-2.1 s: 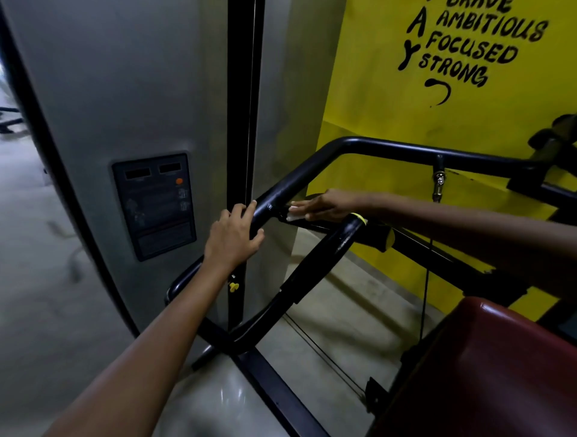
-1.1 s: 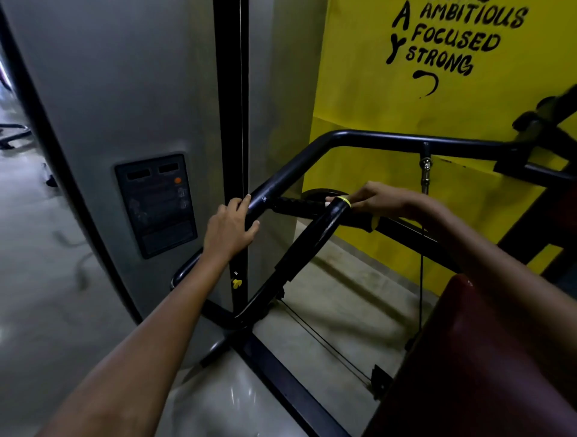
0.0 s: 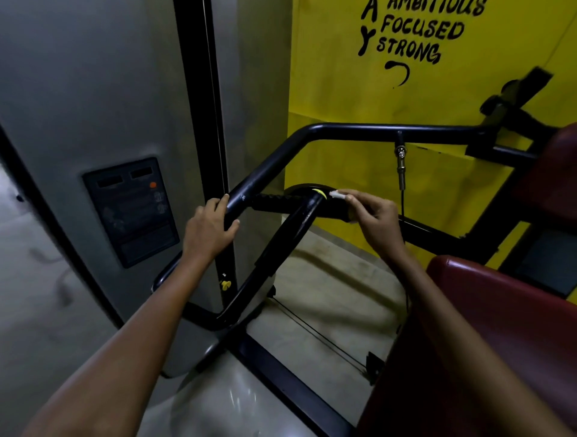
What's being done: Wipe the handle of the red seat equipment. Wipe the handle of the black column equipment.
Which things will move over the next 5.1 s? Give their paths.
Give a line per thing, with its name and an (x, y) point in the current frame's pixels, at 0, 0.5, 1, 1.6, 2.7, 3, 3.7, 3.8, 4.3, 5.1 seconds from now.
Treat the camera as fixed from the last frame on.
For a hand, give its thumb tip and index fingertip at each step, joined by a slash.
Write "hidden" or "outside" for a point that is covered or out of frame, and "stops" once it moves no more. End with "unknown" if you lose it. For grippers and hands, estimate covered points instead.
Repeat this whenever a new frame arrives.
small white wipe: (336, 195) (339, 193) (353, 202) (323, 259) hidden hidden hidden hidden hidden hidden
left hand: (236, 222)/(223, 197) (236, 223)/(222, 199) (236, 220)/(223, 195) (230, 241)/(223, 215) unknown
right hand: (348, 197)/(341, 187) (355, 211)/(347, 186) (356, 217)/(358, 194) (327, 271)/(326, 253) unknown

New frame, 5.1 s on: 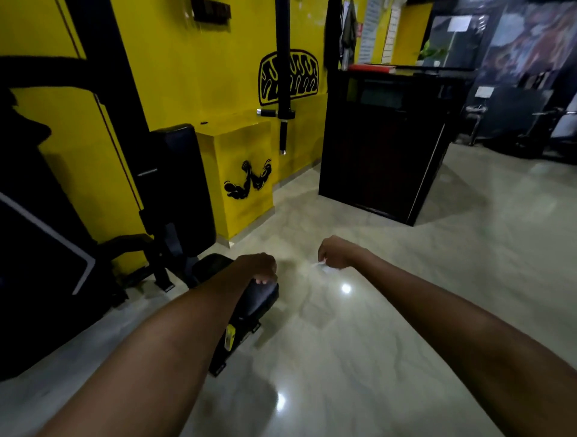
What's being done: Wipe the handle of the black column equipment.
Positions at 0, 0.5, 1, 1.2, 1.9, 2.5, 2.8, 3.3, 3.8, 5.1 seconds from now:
small white wipe: (322, 265) (317, 196) (303, 165) (294, 152) (282, 139) (277, 156) (276, 148) (283, 131) (284, 124) (283, 123)
left hand: (272, 279)/(263, 285) (282, 207)/(275, 210) (275, 169)/(269, 170) (268, 147)/(266, 145) (274, 119)/(271, 112) (276, 124)/(271, 107) (277, 119)/(272, 103) (280, 109)/(278, 95) (280, 110)/(284, 101) (279, 110)/(283, 101)
right hand: (327, 259)/(322, 261) (322, 193)/(319, 195) (306, 160)/(301, 163) (296, 148)/(292, 150) (282, 136)/(280, 136) (278, 154)/(277, 152) (278, 145)/(277, 142) (286, 130)/(286, 126) stops

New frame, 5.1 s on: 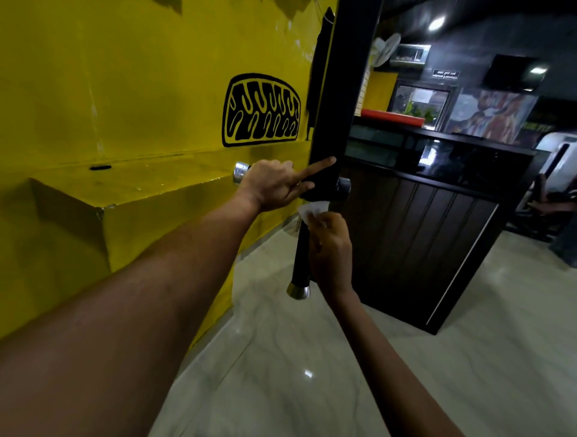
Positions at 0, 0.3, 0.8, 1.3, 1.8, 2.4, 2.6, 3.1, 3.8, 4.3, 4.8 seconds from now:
small white wipe: (313, 211) (312, 233) (314, 232) (302, 245) (301, 254) (298, 260) (302, 261) (314, 256) (312, 264) (305, 280) (289, 297)
right hand: (311, 227)/(311, 218) (311, 247)/(311, 237) (318, 248)/(317, 233) (293, 278)/(291, 254) (297, 289)/(290, 259) (297, 284)/(289, 265) (304, 279)/(301, 270) (317, 270)/(314, 262) (313, 280)/(312, 267) (310, 296)/(307, 283) (295, 305)/(289, 290)

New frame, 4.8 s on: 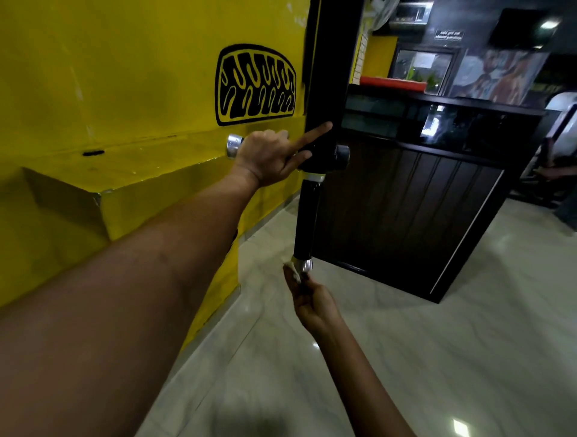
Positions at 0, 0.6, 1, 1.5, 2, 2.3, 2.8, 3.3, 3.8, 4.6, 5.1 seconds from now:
small white wipe: (293, 270) (315, 261) (304, 253) (304, 255) (298, 258) (300, 251) (301, 208) (312, 189) (320, 195) (325, 192) (312, 261)
right hand: (299, 278)/(292, 264) (317, 276)/(318, 260) (297, 280)/(302, 258) (300, 278)/(303, 259) (304, 275)/(300, 261) (301, 255)/(297, 254) (310, 228)/(308, 215) (319, 205)/(316, 205) (326, 204)/(323, 196) (329, 201)/(327, 191) (314, 269)/(312, 258)

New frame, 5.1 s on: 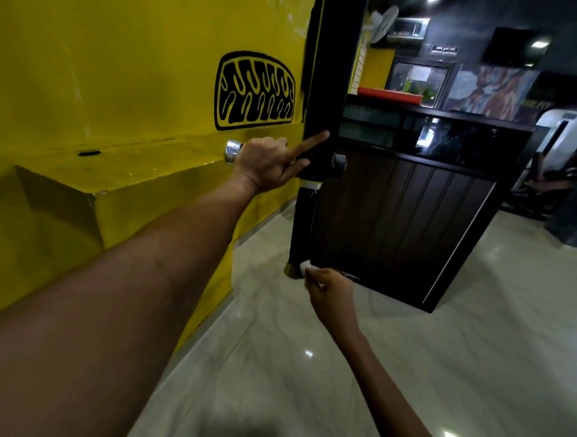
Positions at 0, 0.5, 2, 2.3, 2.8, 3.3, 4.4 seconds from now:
small white wipe: (307, 268) (298, 218) (289, 246) (285, 273) (294, 267) (304, 209) (292, 255)
right hand: (308, 277)/(306, 265) (302, 228)/(304, 224) (291, 267)/(293, 268) (284, 300)/(281, 295) (298, 282)/(289, 274) (312, 220)/(306, 216) (299, 268)/(289, 258)

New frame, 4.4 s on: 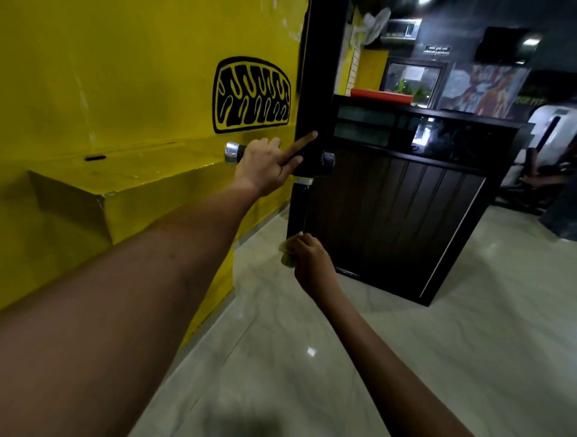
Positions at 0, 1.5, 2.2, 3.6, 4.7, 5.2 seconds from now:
small white wipe: (288, 245) (320, 164) (279, 151) (279, 156) (240, 144) (244, 151)
left hand: (303, 156)/(310, 126) (302, 149)/(287, 110) (254, 168)/(248, 137) (249, 166)/(250, 145) (228, 145)/(240, 134) (225, 143)/(241, 136)
right hand: (295, 257)/(285, 247) (327, 180)/(324, 170) (275, 165)/(284, 145) (274, 177)/(281, 157) (237, 153)/(242, 144) (247, 163)/(249, 150)

